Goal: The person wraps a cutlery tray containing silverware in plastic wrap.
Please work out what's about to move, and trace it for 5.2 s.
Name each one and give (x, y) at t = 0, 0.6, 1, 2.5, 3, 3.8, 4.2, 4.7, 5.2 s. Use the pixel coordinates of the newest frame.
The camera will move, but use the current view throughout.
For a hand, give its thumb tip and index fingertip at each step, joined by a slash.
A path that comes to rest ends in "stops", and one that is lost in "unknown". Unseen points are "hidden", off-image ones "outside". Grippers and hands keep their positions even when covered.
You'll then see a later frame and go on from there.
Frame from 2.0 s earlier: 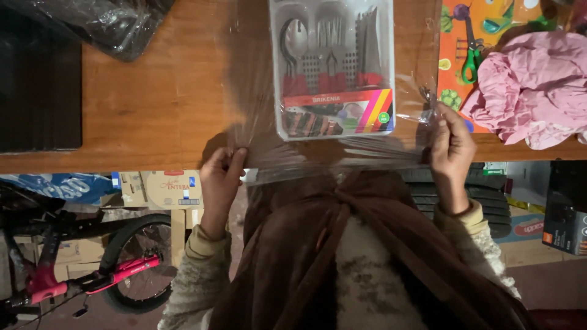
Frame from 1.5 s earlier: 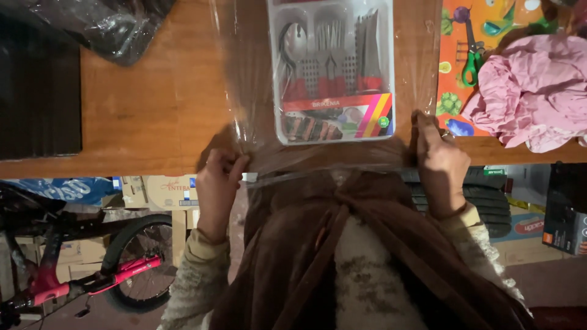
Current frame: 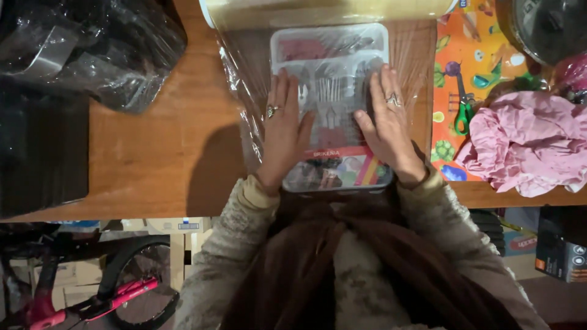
white cutlery tray with silverware: (332, 105) (332, 105) (332, 105) (332, 105) (332, 105) (325, 108) (327, 111) (348, 108) (359, 15)
clear plastic wrap sheet: (330, 105) (329, 109) (326, 112) (323, 107) (325, 111) (325, 114) (327, 113) (341, 108) (340, 30)
left hand: (310, 114)/(291, 78) (300, 136)/(290, 97) (294, 174)/(295, 141) (282, 186)/(277, 146) (268, 178)/(273, 157) (270, 179)/(280, 171) (271, 181)/(280, 171) (265, 147)/(268, 128) (247, 22)/(240, 1)
right hand: (359, 115)/(375, 74) (356, 134)/(372, 86) (370, 160)/(364, 122) (381, 180)/(375, 151) (390, 176)/(394, 157) (393, 174)/(384, 169) (389, 171)/(390, 169) (431, 128)/(450, 117) outside

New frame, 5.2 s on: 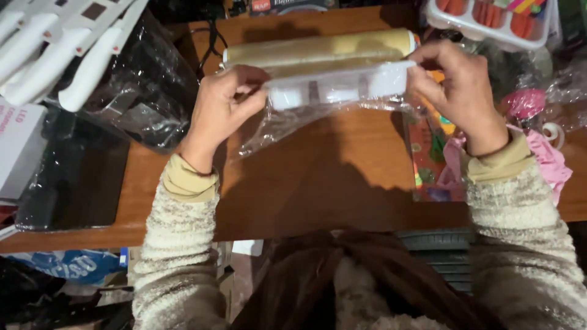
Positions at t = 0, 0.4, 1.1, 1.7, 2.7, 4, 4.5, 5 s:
white cutlery tray with silverware: (339, 87) (332, 48) (336, 42) stops
clear plastic wrap sheet: (328, 96) (330, 36) (339, 22) (343, 24) (347, 22) (353, 27) (353, 29) (352, 33)
left hand: (267, 92)/(264, 80) (260, 31)/(257, 16) (274, 28)/(289, 21) (285, 73)/(285, 45) outside (374, 3)/outside (379, 2)/outside (352, 23)/outside
right hand: (409, 68)/(422, 61) outside outside outside outside (393, 32)/(392, 22) (396, 51)/(386, 36) (374, 78)/(372, 69)

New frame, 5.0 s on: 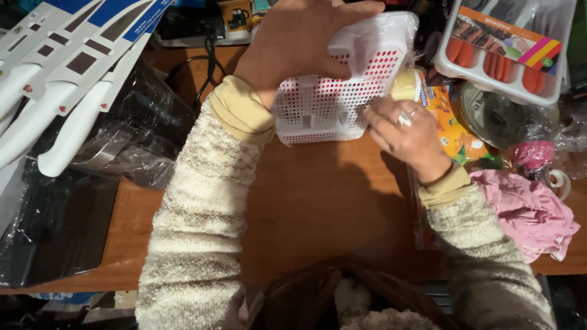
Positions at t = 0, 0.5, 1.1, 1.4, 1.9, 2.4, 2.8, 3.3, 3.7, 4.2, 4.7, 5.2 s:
left hand: (347, 70)/(377, 3) (350, 77)/(375, 4) (341, 87)/outside (346, 91)/outside (369, 37)/(375, 2) (370, 32)/(378, 6) (371, 53)/outside (357, 64)/outside (357, 71)/(378, 3) (357, 70)/(378, 2) (353, 72)/(374, 5) (355, 76)/(374, 4)
right hand: (372, 118)/(369, 111) (356, 90)/(355, 78) (372, 87)/(370, 71) (376, 90)/(375, 74) (339, 107)/(335, 96) (303, 95)/(287, 86) (292, 109)/(280, 101) (318, 108)/(317, 94) (326, 127)/(317, 117) (336, 134)/(329, 120) (346, 143)/(346, 123) (401, 79)/(420, 39)

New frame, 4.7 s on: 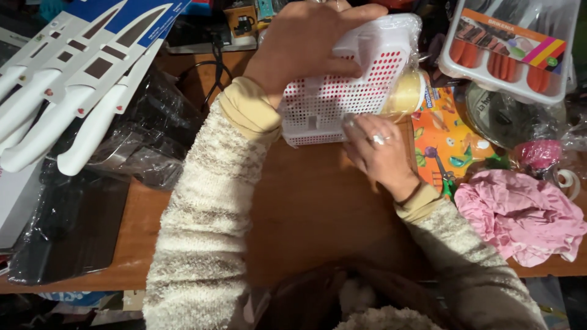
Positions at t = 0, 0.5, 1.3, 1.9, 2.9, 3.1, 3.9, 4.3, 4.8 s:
white cutlery tray with silverware: (341, 83) (340, 83) (340, 82) (340, 83) (340, 84) (338, 83) (333, 86) (333, 84) (324, 88)
clear plastic wrap sheet: (349, 81) (349, 79) (349, 79) (348, 79) (348, 81) (344, 81) (337, 84) (334, 82) (324, 86)
left hand: (358, 72)/(378, 6) (360, 76)/(378, 5) (361, 74)/(385, 5) (360, 78)/(384, 7) (359, 75)/(381, 8) (358, 75)/(382, 7) (357, 71)/(374, 8) (357, 72)/(374, 8) (341, 34)/outside
right hand: (351, 143)/(351, 123) (406, 79)/(425, 40) (401, 97)/(403, 63) (400, 80)/(400, 76) (415, 81)/(424, 69) (445, 51)/(478, 11) (411, 56)/(414, 12) (412, 65)/outside (321, 64)/outside

